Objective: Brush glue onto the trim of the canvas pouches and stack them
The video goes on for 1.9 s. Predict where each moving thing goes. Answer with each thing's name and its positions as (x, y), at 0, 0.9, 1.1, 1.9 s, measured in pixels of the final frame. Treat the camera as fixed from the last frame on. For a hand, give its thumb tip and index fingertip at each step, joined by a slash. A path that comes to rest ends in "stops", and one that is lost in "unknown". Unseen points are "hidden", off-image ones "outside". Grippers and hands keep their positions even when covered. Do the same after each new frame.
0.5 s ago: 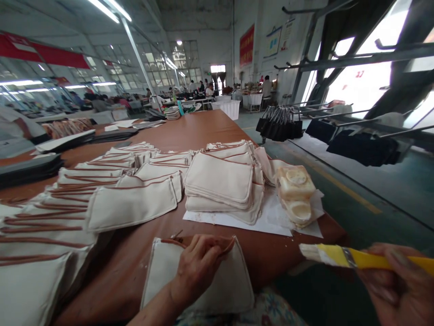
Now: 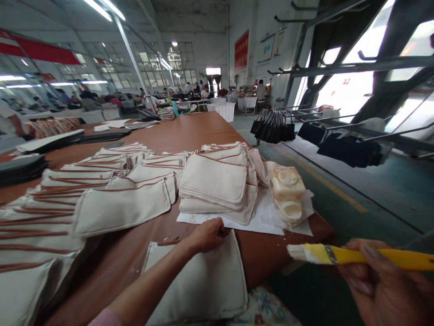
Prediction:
yellow-handled glue brush: (342, 252) (293, 239) (277, 236) (283, 229)
cream canvas pouch with brown trim: (197, 276) (193, 284) (193, 286) (190, 288)
left hand: (219, 238)/(220, 235) (232, 246)/(231, 252) (233, 251)/(233, 257) (232, 261)/(230, 263)

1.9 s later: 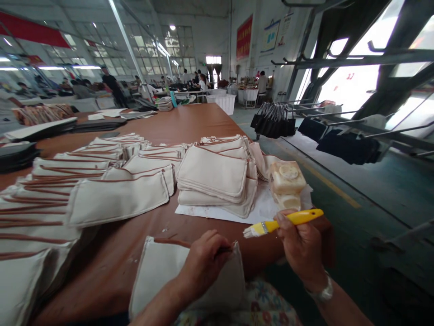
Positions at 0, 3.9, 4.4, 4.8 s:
yellow-handled glue brush: (283, 222) hidden (325, 203) (306, 196)
cream canvas pouch with brown trim: (189, 279) (141, 186) stops
cream canvas pouch with brown trim: (214, 173) (215, 173) (214, 195) (225, 215)
left hand: (230, 252)/(228, 255) (235, 173)/(239, 169) (234, 196)/(234, 194) (235, 199)/(231, 203)

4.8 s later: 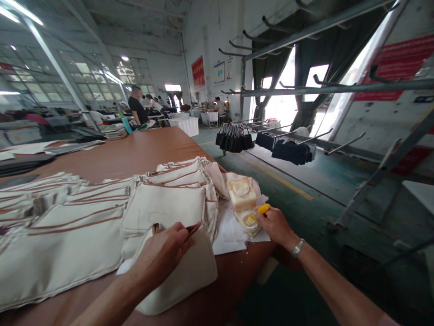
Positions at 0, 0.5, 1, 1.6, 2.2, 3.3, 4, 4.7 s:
yellow-handled glue brush: (258, 213) (269, 234) (273, 236) (241, 253) (245, 260) (319, 239) (248, 253) (232, 257)
cream canvas pouch with brown trim: (173, 267) (167, 273) (166, 286) (166, 304) (162, 296) outside outside outside
left hand: (189, 239)/(185, 244) (187, 255)/(187, 259) (187, 260)/(195, 252) (192, 271)/(198, 269) (190, 304)/(193, 297) (102, 231)/(128, 274) (176, 267)/(168, 276) (181, 306)/(184, 308)
right hand: (253, 210)/(255, 216) (264, 235)/(259, 234) (271, 232)/(265, 236) (235, 244)/(232, 247) (238, 251)/(238, 262) (325, 219)/(325, 231) (245, 242)/(250, 250) (223, 249)/(220, 256)

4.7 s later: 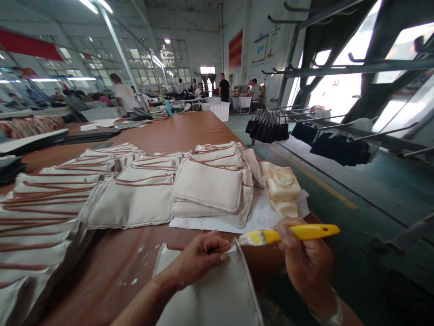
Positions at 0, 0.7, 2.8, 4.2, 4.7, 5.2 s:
yellow-handled glue brush: (289, 235) (306, 235) hidden hidden hidden hidden
cream canvas pouch with brown trim: (207, 290) (212, 301) (123, 213) (153, 164) stops
cream canvas pouch with brown trim: (207, 186) (207, 186) (207, 186) (206, 178) (206, 190) (205, 200)
overlapping pile of cream canvas pouches: (147, 170) (147, 170) (140, 173) (159, 147) stops
left hand: (231, 260)/(231, 263) (236, 268)/(234, 275) (140, 219)/(133, 206) (217, 171)/(217, 169) (228, 184)/(229, 183) (227, 192)/(230, 188)
right hand: (278, 226)/(273, 231) (299, 227)/(291, 231) unknown

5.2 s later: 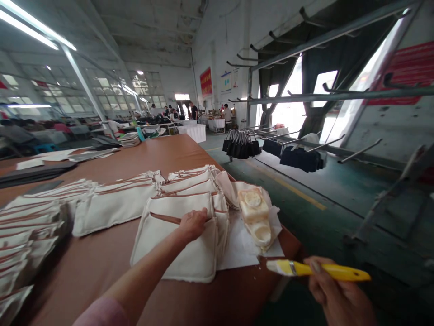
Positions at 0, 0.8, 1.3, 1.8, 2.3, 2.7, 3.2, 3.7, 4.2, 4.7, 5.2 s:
yellow-handled glue brush: hidden (275, 237) (287, 249) (247, 251) (265, 246) (277, 259) (262, 287) (291, 286) (335, 277) (287, 280) (250, 271)
cream canvas pouch with brown trim: (175, 244) (161, 276) (169, 277) (173, 285) (169, 292) (166, 303) outside (171, 325) outside outside outside
left hand: (203, 226)/(206, 221) (195, 259)/(198, 260) (204, 252)/(208, 256) (209, 268)/(210, 268) (209, 276)/(209, 277) (207, 322)/(211, 316) (202, 321)/(209, 321) (196, 309)/(196, 305) (124, 275)/(127, 318) (201, 284)/(198, 282) (204, 307)/(204, 309)

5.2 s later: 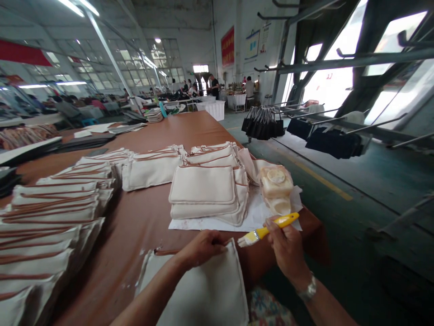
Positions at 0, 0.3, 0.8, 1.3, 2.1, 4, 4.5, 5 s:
yellow-handled glue brush: (269, 230) (253, 226) (265, 229) (274, 228) (266, 245) (323, 221) (287, 200) (300, 212)
cream canvas pouch with brown trim: (193, 288) (193, 290) (193, 289) (188, 292) (180, 290) (160, 167) stops
cream canvas pouch with brown trim: (202, 185) (202, 185) (202, 185) (202, 185) (202, 185) (201, 188) (210, 206) (222, 230)
left hand: (225, 250)/(225, 251) (227, 258)/(228, 260) (229, 259)/(228, 258) (226, 269)/(228, 274) (224, 286)/(227, 282) (212, 170)/(209, 171) unknown
right hand: (268, 220)/(266, 231) (253, 216)/(254, 227) (257, 223)/(255, 230) (271, 221)/(268, 229) (259, 235)/(259, 246) (318, 218)/(312, 218) (286, 196)/(286, 203) (298, 212)/(290, 212)

